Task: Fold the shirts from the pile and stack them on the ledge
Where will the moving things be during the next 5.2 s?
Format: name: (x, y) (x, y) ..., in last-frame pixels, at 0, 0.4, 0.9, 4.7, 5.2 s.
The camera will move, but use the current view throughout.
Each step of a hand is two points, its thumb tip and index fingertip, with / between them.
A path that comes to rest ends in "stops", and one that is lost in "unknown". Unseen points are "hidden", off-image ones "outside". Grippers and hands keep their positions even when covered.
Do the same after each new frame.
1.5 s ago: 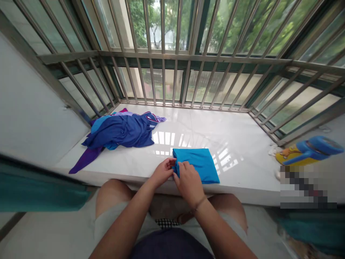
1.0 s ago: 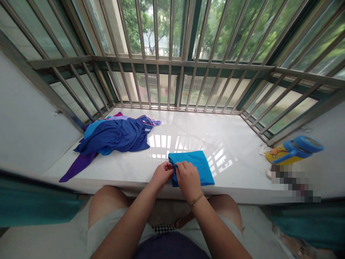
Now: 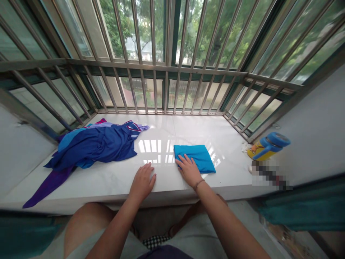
folded turquoise shirt: (195, 158) (229, 151) stops
navy polo shirt: (98, 145) (98, 145) (98, 145) (199, 233) (196, 227)
left hand: (154, 176)/(155, 170) (153, 174)/(154, 170) (153, 175)/(155, 170) (183, 258)/(187, 230) (128, 209)/(133, 209)
right hand: (179, 168)/(175, 161) (213, 157)/(210, 154) (210, 171)/(209, 165) (206, 221)/(202, 228) unknown

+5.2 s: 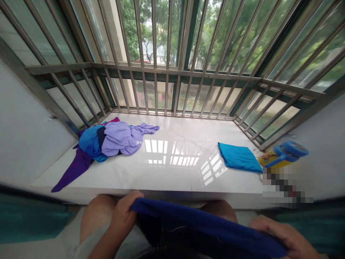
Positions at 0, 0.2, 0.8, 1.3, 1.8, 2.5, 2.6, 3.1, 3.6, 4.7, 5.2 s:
navy polo shirt: (202, 229) (186, 233) (174, 170) (174, 168) (175, 169) (169, 172) (168, 171) (170, 172) (169, 171) (172, 173) (172, 173)
left hand: (140, 202)/(144, 203) (108, 210)/(112, 214) (156, 133)/(155, 131) (162, 174)/(161, 162) (159, 176)/(159, 164) (180, 162)/(184, 155) (177, 162)/(184, 155) (182, 160)/(183, 155) stops

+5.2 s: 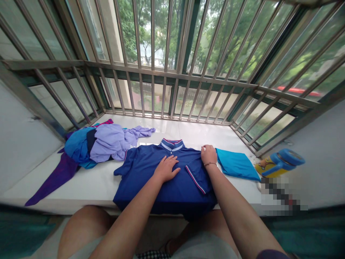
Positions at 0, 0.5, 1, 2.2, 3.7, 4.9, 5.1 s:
right hand: (201, 148)/(202, 147) (207, 151)/(207, 146) (215, 190)/(215, 189) (207, 193)/(202, 188) (202, 176)/(205, 168) (219, 190)/(219, 187) (224, 190)/(223, 186)

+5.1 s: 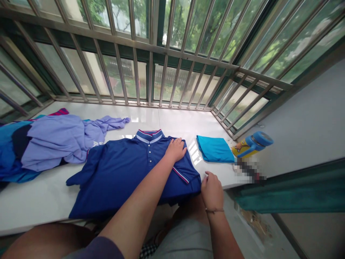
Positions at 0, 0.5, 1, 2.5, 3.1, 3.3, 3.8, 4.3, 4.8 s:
navy polo shirt: (140, 175) (142, 173) (140, 175) (148, 176) (150, 178) (148, 179) (149, 179) (150, 177) (147, 178)
left hand: (186, 148)/(186, 142) (184, 145)/(182, 146) (184, 149)/(180, 150) (86, 174)/(85, 176) (88, 199)/(97, 184) (82, 197)/(96, 183) (84, 195)/(97, 189) (82, 195)/(86, 194) (79, 191)/(82, 193)
right hand: (205, 177)/(203, 172) (198, 187)/(198, 188) (198, 196)/(198, 200) (129, 207)/(125, 206) (110, 201)/(113, 185) (111, 191)/(108, 184) (112, 170)/(115, 172) (105, 143)/(110, 146) (96, 169)/(102, 164)

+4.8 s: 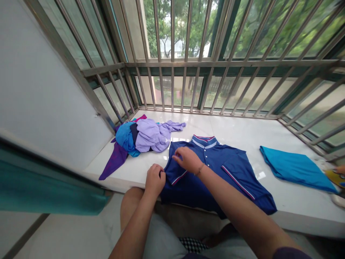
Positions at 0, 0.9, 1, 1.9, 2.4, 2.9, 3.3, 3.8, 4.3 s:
navy polo shirt: (210, 176) (208, 176) (209, 175) (204, 174) (203, 174) (207, 178) (205, 178) (207, 173) (210, 171)
left hand: (161, 171)/(163, 173) (176, 153)/(177, 147) (175, 153)/(175, 147) (177, 147)/(176, 143) (194, 145)/(192, 142) (179, 150)/(182, 149) (170, 151)/(169, 148) (173, 139)/(171, 138) (173, 138)/(172, 138)
right hand: (172, 159)/(174, 156) (184, 175)/(185, 167) (186, 169)/(189, 165) (236, 153)/(235, 156) (213, 142)/(212, 142) (234, 153)/(232, 153) (241, 156)/(239, 155) (246, 143)/(243, 143) (265, 154)/(266, 152)

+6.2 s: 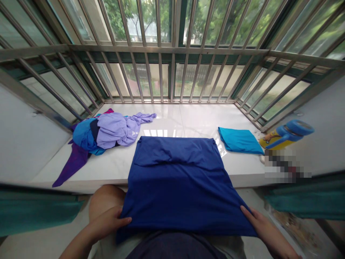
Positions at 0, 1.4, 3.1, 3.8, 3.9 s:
navy polo shirt: (181, 183) (176, 151) (177, 166) (176, 155) (176, 155)
left hand: (133, 219)/(134, 217) (151, 145)/(148, 141) (127, 190)/(131, 186) (135, 154)/(131, 153) (135, 156)/(131, 154)
right hand: (239, 203)/(235, 210) (203, 144)/(203, 142) (226, 187)/(221, 183) (220, 154)/(220, 158) (221, 153)/(220, 158)

